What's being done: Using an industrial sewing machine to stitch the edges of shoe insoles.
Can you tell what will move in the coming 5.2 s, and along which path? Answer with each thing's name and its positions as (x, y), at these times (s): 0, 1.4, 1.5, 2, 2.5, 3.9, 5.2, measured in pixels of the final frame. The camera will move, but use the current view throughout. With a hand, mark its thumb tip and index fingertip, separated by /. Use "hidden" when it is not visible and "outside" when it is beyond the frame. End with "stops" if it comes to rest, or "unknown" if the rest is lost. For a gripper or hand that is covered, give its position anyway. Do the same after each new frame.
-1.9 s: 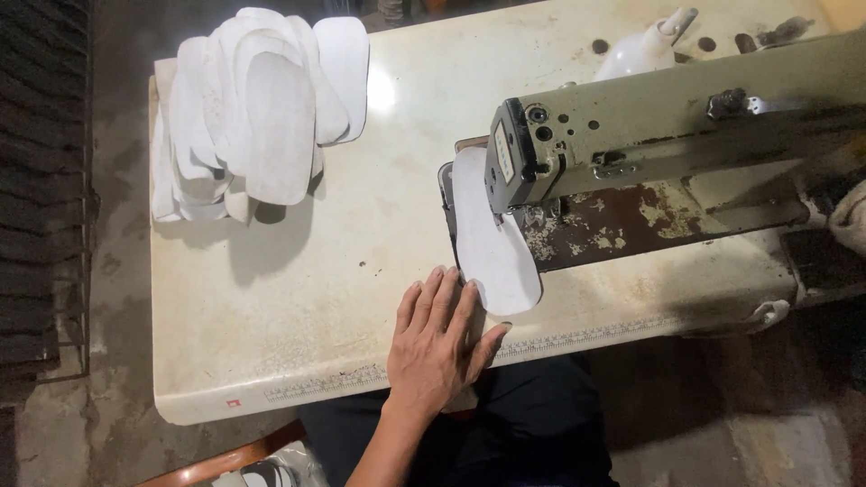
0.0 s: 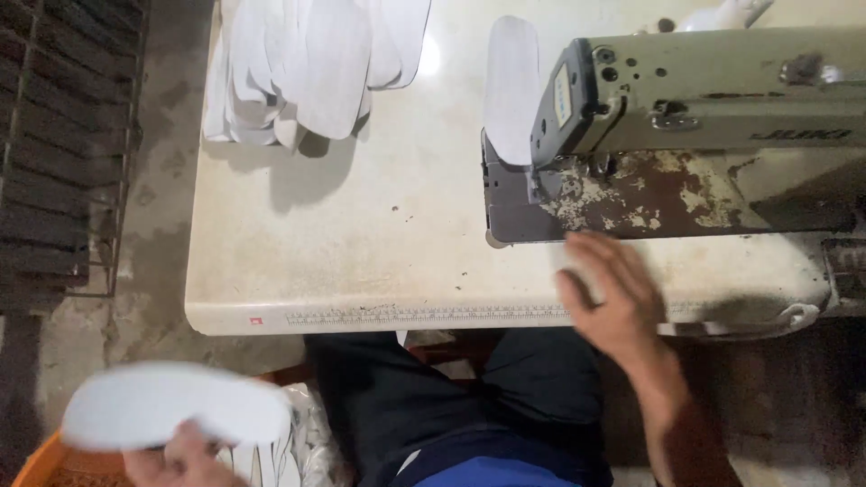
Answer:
white shoe insole: (511, 89) (507, 80) (492, 70) (439, 104) hidden (284, 59) (284, 59)
white shoe insole: (176, 407) (541, 254) (538, 246) (534, 213) (520, 168) (495, 129) (466, 160)
left hand: (192, 426)/(136, 406) (520, 116)/(465, 73) (505, 98)/(463, 68) (409, 108)/(415, 83) unknown
right hand: (560, 271)/(568, 242) (547, 284)/(550, 238) (533, 292)/(551, 239) (523, 307)/(533, 246) (528, 266)/(530, 239) (537, 269)/(547, 232) (542, 269)/(546, 239)

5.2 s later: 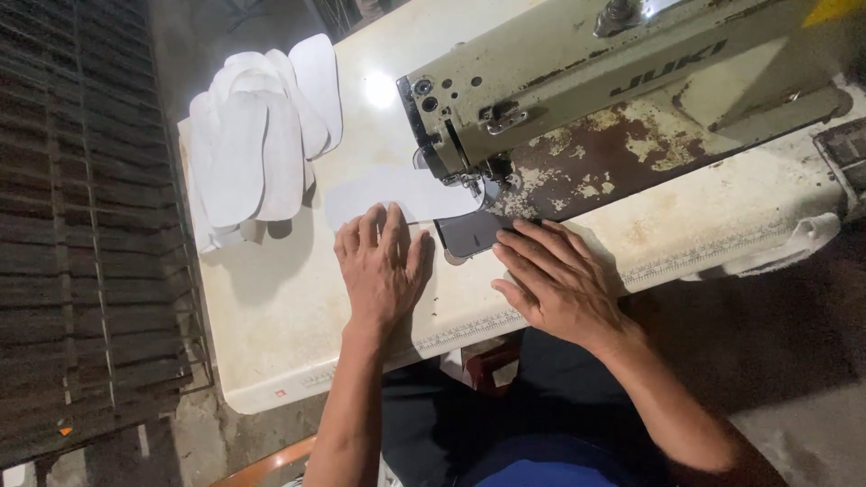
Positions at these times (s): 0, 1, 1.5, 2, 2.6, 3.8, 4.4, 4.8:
white shoe insole: (403, 198) (416, 245) (409, 233) (388, 215) (334, 133) stops
white shoe insole: hidden hidden hidden hidden (449, 371) (449, 371) (445, 353) (372, 335)
left hand: (424, 237)/(400, 206) (475, 332)/(441, 292) (486, 329)/(486, 299) (356, 382)/(353, 367) (343, 431)/(349, 426) (450, 418)/(455, 415) (440, 365)/(441, 367) (356, 350)/(350, 349)
right hand: (495, 281)/(491, 250) (488, 291)/(486, 251) (487, 288)/(483, 264) (483, 296)/(483, 259) (400, 364)/(380, 341) unknown

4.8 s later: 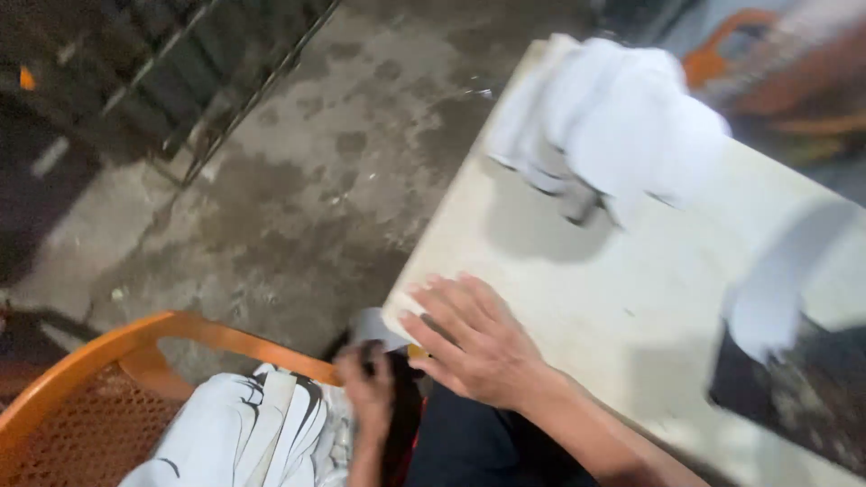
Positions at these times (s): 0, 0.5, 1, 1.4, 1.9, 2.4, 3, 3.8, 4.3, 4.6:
white shoe insole: (788, 273) (788, 273) (788, 273) (788, 273) (788, 273) (788, 273) (676, 210) (618, 113) (503, 77) (503, 77)
white shoe insole: (375, 338) (468, 442) (627, 417) (620, 387) (621, 387) (609, 384) (603, 378) (599, 374) (594, 367) (613, 366)
left hand: (376, 350)/(366, 343) (480, 392)/(493, 370) (634, 417)/(678, 391) (626, 395)/(664, 368) (627, 387)/(664, 366) (625, 355)/(653, 330) (640, 267)/(631, 233) (601, 174)/(642, 164) (588, 315)/(606, 274) (688, 427)/(672, 354)
right hand: (416, 360)/(407, 318) (615, 486)/outside (688, 455)/(698, 426) (689, 421)/(703, 397) (691, 426)/(690, 391) (686, 421)/(678, 384) (651, 417)/(679, 374) (647, 417)/(682, 377) (638, 413)/(670, 375) (633, 416)/(681, 370)

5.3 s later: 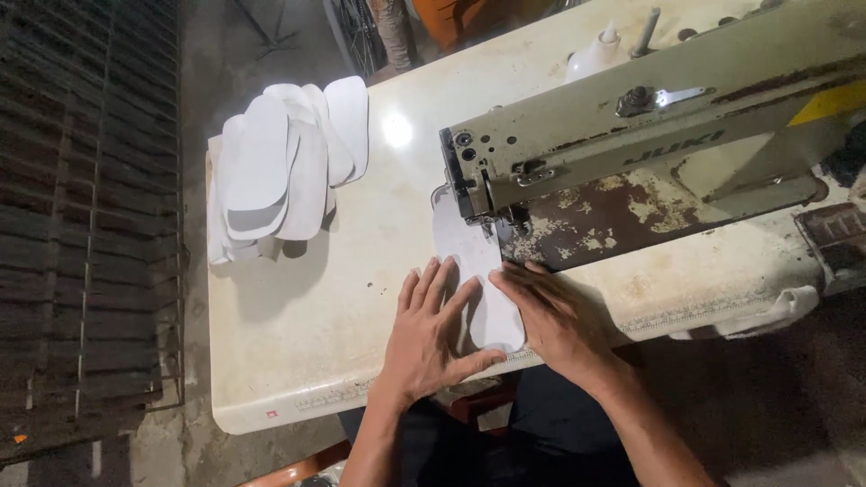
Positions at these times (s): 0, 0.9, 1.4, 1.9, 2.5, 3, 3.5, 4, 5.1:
white shoe insole: (478, 273) (470, 226) (446, 201) (434, 187) (438, 237) (487, 282) (485, 271) (474, 248) (451, 202)
left hand: (501, 356)/(477, 277) (482, 289)/(457, 226) (469, 255)/(451, 193) (465, 236)/(444, 193) (458, 293)/(435, 256) (500, 347)/(496, 308) (509, 342)/(486, 289) (483, 315)/(466, 256) (472, 268)/(454, 216)
right hand: (521, 303)/(497, 276) (505, 295)/(500, 281) (503, 297)/(497, 274) (502, 296)/(499, 279) (507, 297)/(505, 282) (509, 299)/(508, 277) (511, 299)/(505, 276) (502, 296)/(504, 281) (495, 303)/(498, 279)

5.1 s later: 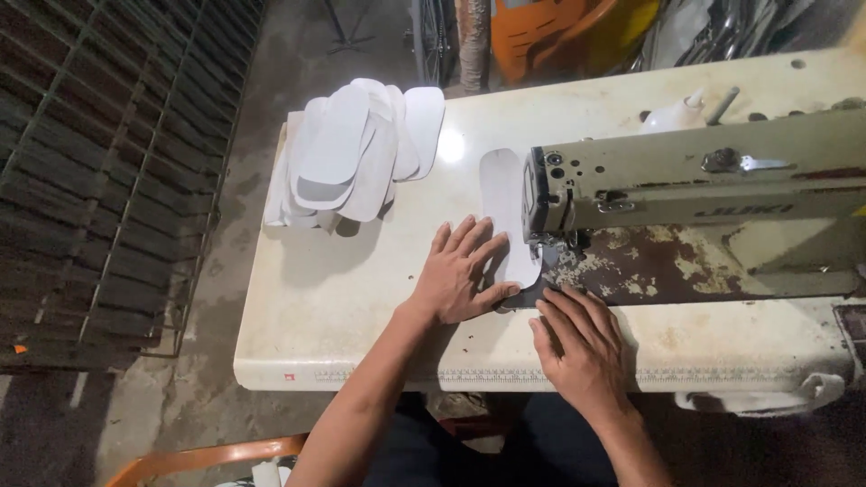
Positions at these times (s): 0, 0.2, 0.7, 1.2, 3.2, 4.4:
white shoe insole: (507, 221) (503, 215) (492, 209) (461, 254) hidden (518, 182)
white shoe insole: hidden hidden hidden hidden outside (206, 479)
left hand: (514, 286)/(506, 234) (516, 281)/(509, 230) (517, 274)/(502, 225) (505, 307)/(494, 261) outside (182, 485)/(162, 483)

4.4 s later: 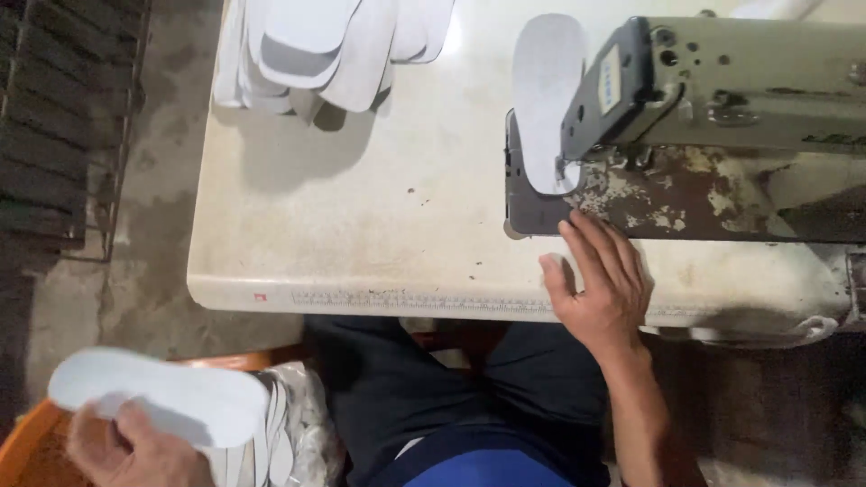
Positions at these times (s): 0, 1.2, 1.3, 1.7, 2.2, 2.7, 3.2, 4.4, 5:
white shoe insole: (547, 103) (547, 103) (547, 103) (547, 103) (545, 61) outside outside stops
white shoe insole: (160, 398) (560, 272) (559, 266) (551, 255) (540, 239) (534, 214) (540, 193) (542, 144) (538, 125)
left hand: (130, 404)/(104, 404) (522, 254)/(552, 230) (512, 249)/(552, 228) (505, 236)/(540, 214) (526, 152)/(544, 118) (323, 31)/outside (514, 222)/(524, 170) (535, 213)/(537, 138) (541, 196)/(536, 122)
right hand: (547, 256)/(561, 226) (582, 262)/(575, 232) (586, 259)/(575, 232) (574, 271)/(571, 243) (549, 277)/(559, 234) (544, 293)/(542, 241) (527, 277)/(549, 224) (531, 264)/(566, 213) (525, 268)/(565, 209)

